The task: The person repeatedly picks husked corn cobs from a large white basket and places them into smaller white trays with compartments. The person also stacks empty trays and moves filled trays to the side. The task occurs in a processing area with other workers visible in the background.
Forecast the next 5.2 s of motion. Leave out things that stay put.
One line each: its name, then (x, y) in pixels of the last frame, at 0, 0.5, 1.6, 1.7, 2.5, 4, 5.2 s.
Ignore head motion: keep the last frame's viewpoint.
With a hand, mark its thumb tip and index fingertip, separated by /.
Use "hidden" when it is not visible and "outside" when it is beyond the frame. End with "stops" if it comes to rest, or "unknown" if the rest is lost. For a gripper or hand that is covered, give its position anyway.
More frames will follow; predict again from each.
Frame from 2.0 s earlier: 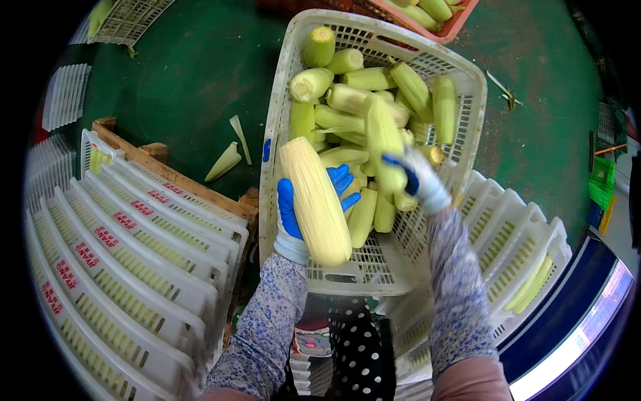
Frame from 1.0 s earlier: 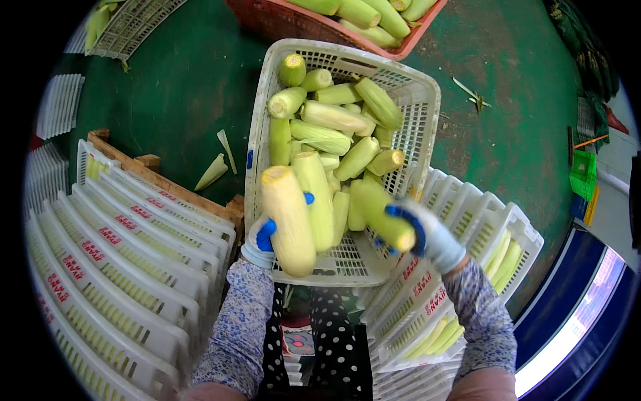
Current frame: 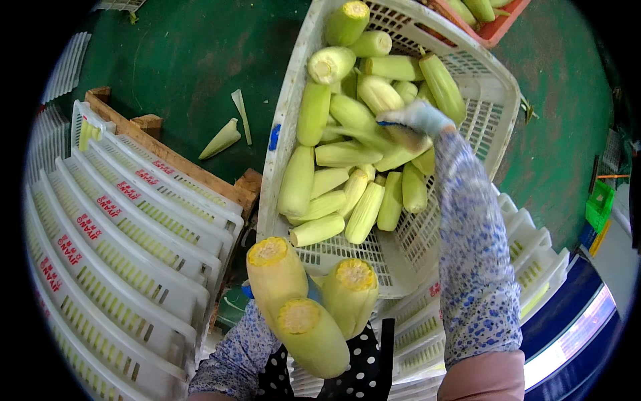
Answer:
pale yellow corn cob: (275, 279) (269, 279) hidden hidden outside hidden hidden
light green corn cob: (351, 298) (343, 294) hidden hidden outside outside hidden
light green corn cob: (314, 338) (310, 336) outside outside outside outside hidden
cream-colored corn cob: (386, 103) (331, 135) hidden hidden outside hidden hidden
plump light green corn cob: (296, 180) (296, 180) hidden hidden hidden hidden (306, 245)
right hand: (380, 120)/(401, 123) (345, 161)/(357, 126) outside outside outside outside (306, 271)/(321, 242)

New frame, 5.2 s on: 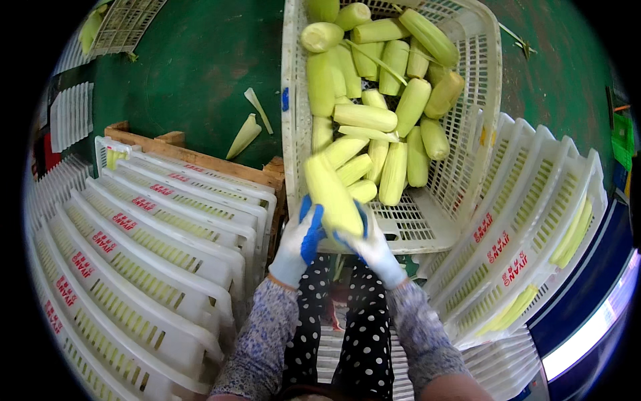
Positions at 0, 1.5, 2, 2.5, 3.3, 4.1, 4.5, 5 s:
plump light green corn cob: (334, 197) (476, 359) (509, 349) (588, 253) (587, 256) hidden hidden hidden
green corn cob: hidden (485, 352) (512, 310) (515, 313) (515, 313) hidden hidden hidden
white compartment tray: hidden (535, 383) (535, 383) (532, 398) outside (558, 359) (539, 294) (535, 286)
printed sheet of paper: hidden hidden hidden (518, 399) hidden (561, 331) (552, 276) (615, 301)
left hand: (315, 210)/(317, 201) (471, 336)/(471, 330) (513, 333)/(505, 316) (561, 275)/(572, 245) (565, 275)/(562, 259) (521, 360)/(537, 328) (476, 327)/(473, 308) (481, 313)/(473, 305)
right hand: (341, 229)/(351, 201) (483, 351)/(490, 330) (504, 327)/(514, 315) (497, 399)/(508, 395) outside outside/(459, 396) (500, 305)/(531, 287) (598, 343)/(600, 322)

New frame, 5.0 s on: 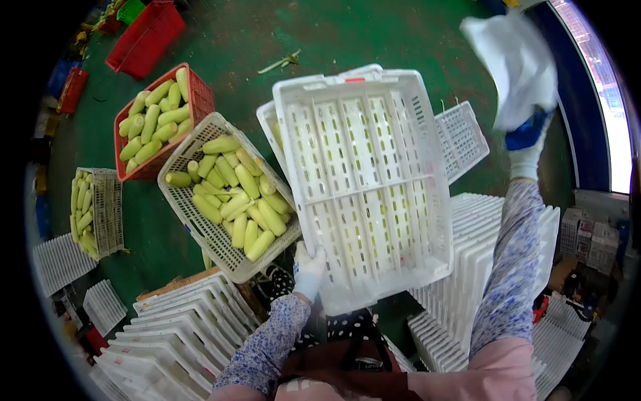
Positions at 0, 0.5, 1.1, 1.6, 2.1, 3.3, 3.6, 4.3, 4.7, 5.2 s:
white compartment tray: (363, 188) (362, 186) (373, 173) (382, 164) (365, 152) stops
printed sheet of paper: (513, 65) (272, 44) stops
pale yellow corn cob: hidden hidden hidden (243, 164) (243, 164) (231, 233) (223, 233) (237, 251) (232, 242) (240, 216)
large green corn cob: hidden hidden (222, 145) (222, 145) (222, 145) (220, 169) (233, 195) (246, 241) (275, 237) (270, 260)
left hand: (319, 245)/(314, 245) (319, 246)/(313, 237) (342, 246)/(335, 242) (350, 247)/(341, 245) (249, 257)/(256, 254) (226, 231)/(224, 227) (208, 238)/(221, 218) (221, 257)/(238, 237) (241, 243)/(242, 245) (260, 269)/(262, 268)
right hand: (543, 112)/(522, 101) (442, 205)/(447, 199) (450, 178)/(457, 172) (451, 181)/(460, 170) (250, 212)/(255, 200) (223, 178)/(226, 159) (235, 200)/(238, 185) (255, 267)/(246, 224) (275, 232)/(283, 226) (273, 264)/(280, 244)

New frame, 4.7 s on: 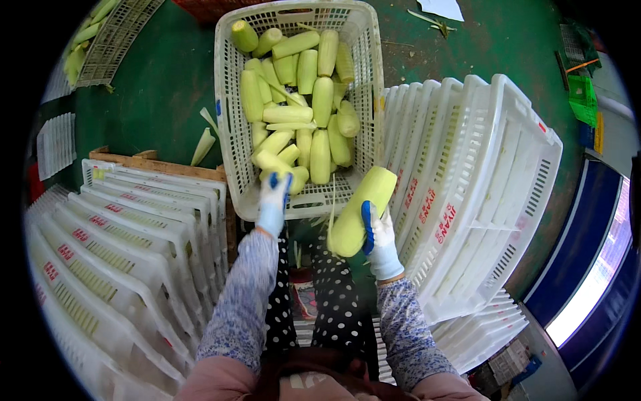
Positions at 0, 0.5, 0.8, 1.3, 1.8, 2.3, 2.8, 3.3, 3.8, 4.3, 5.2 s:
pale yellow corn cob: (272, 163) (307, 140) (307, 140) (307, 140) (307, 140) (300, 137) (246, 174) (213, 206) (210, 198) (188, 182) (188, 169)
large green corn cob: (362, 212) (364, 248) (396, 239) (471, 249) (483, 173) stops
corn husk leaf: hidden (343, 231) (355, 286) (371, 312) hidden hidden hidden hidden hidden hidden hidden
yellow-green corn cob: (287, 114) (287, 114) (287, 114) (287, 114) (287, 114) (287, 114) (287, 115) (242, 193) (234, 182) (225, 188) (225, 185)
yellow-green corn cob: hidden hidden hidden hidden (271, 148) (271, 148) (271, 148) (271, 148) (281, 144) (215, 220) (209, 215)
light green corn cob: hidden hidden hidden hidden (274, 162) (274, 162) (274, 162) (274, 162) (274, 162) (274, 162) (259, 147)
light green corn cob: hidden hidden hidden hidden (289, 177) (289, 177) (289, 177) (289, 177) (289, 177) (289, 177) (277, 147)
left hand: (288, 176)/(281, 174) (336, 250)/(334, 247) (335, 300)/(350, 271) (364, 317)/(360, 279) (347, 264)/(341, 249) (281, 183)/(277, 176) (222, 177)/(262, 162) (207, 200)/(233, 181) (200, 183)/(220, 168) (188, 185)/(216, 167) (199, 176)/(230, 169)
right hand: (368, 207)/(368, 199) (363, 257)/(373, 229) (418, 250)/(386, 223) (501, 257)/(484, 219) (430, 200)/(453, 176) (295, 154)/(313, 131) (287, 128)/(300, 112) (268, 169)/(273, 162) (278, 140)/(295, 108) (280, 158)/(288, 152) (250, 160)/(276, 150)

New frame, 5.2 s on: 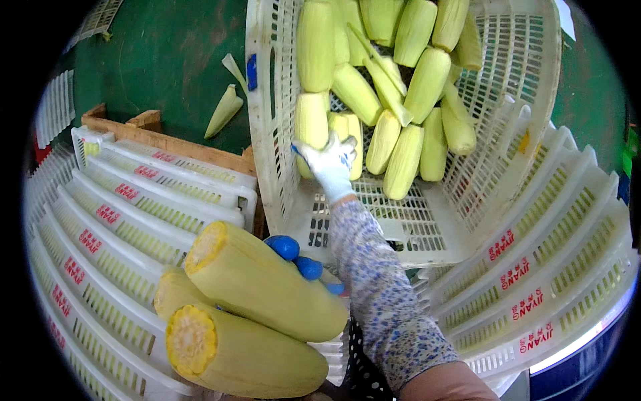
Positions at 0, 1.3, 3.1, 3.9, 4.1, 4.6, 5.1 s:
pale yellow corn cob: (180, 291) outside (136, 385) outside hidden hidden hidden
yellow-green corn cob: (266, 281) (307, 375) hidden hidden hidden hidden hidden
yellow-green corn cob: (246, 353) outside hidden hidden hidden hidden hidden
light green corn cob: (311, 130) (380, 248) (115, 395) hidden hidden hidden hidden
light green corn cob: (338, 130) (324, 229) (123, 382) (123, 382) hidden hidden hidden
yellow-green corn cob: (403, 161) (403, 161) (403, 161) (403, 161) (403, 161) (403, 161) (390, 175)
left hand: (207, 259)/(275, 244) (270, 390)/(311, 360) (126, 384)/(121, 370) outside outside (363, 318)/(374, 304) (349, 207)/(344, 193)
right hand: (295, 146)/(333, 132) (403, 244)/(370, 225) (113, 387)/(99, 370) unknown

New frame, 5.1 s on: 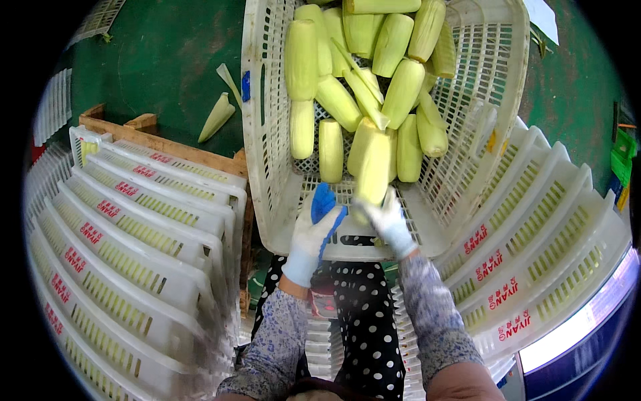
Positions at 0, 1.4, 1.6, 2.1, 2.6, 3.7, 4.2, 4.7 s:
yellow-green corn cob: (373, 175) (278, 211) (231, 192) (211, 137) (223, 124) (187, 251) outside hidden
yellow-green corn cob: (361, 145) (300, 163) (306, 208) (296, 203) (295, 198) (293, 226) (275, 306) hidden
yellow-green corn cob: (330, 150) (348, 196) (287, 260) (262, 213) (272, 161) (270, 295) outside hidden
light green corn cob: (408, 148) (408, 148) (408, 148) (421, 172) (366, 151) hidden hidden hidden
ridged green corn cob: (403, 93) (403, 93) (403, 93) (403, 93) (403, 93) (394, 102) outside hidden
left hand: (333, 204)/(329, 191) (237, 196)/(264, 170) (236, 213)/(272, 184) (306, 169)/(289, 163) (350, 160)/(315, 142) (247, 235)/(278, 198) outside/(258, 392) unknown
right hand: (358, 203)/(373, 189) (320, 249)/(366, 197) (357, 203)/(385, 168) (420, 182)/(433, 168) (353, 158)/(372, 154) (418, 141)/(392, 114) outside/(384, 398) unknown

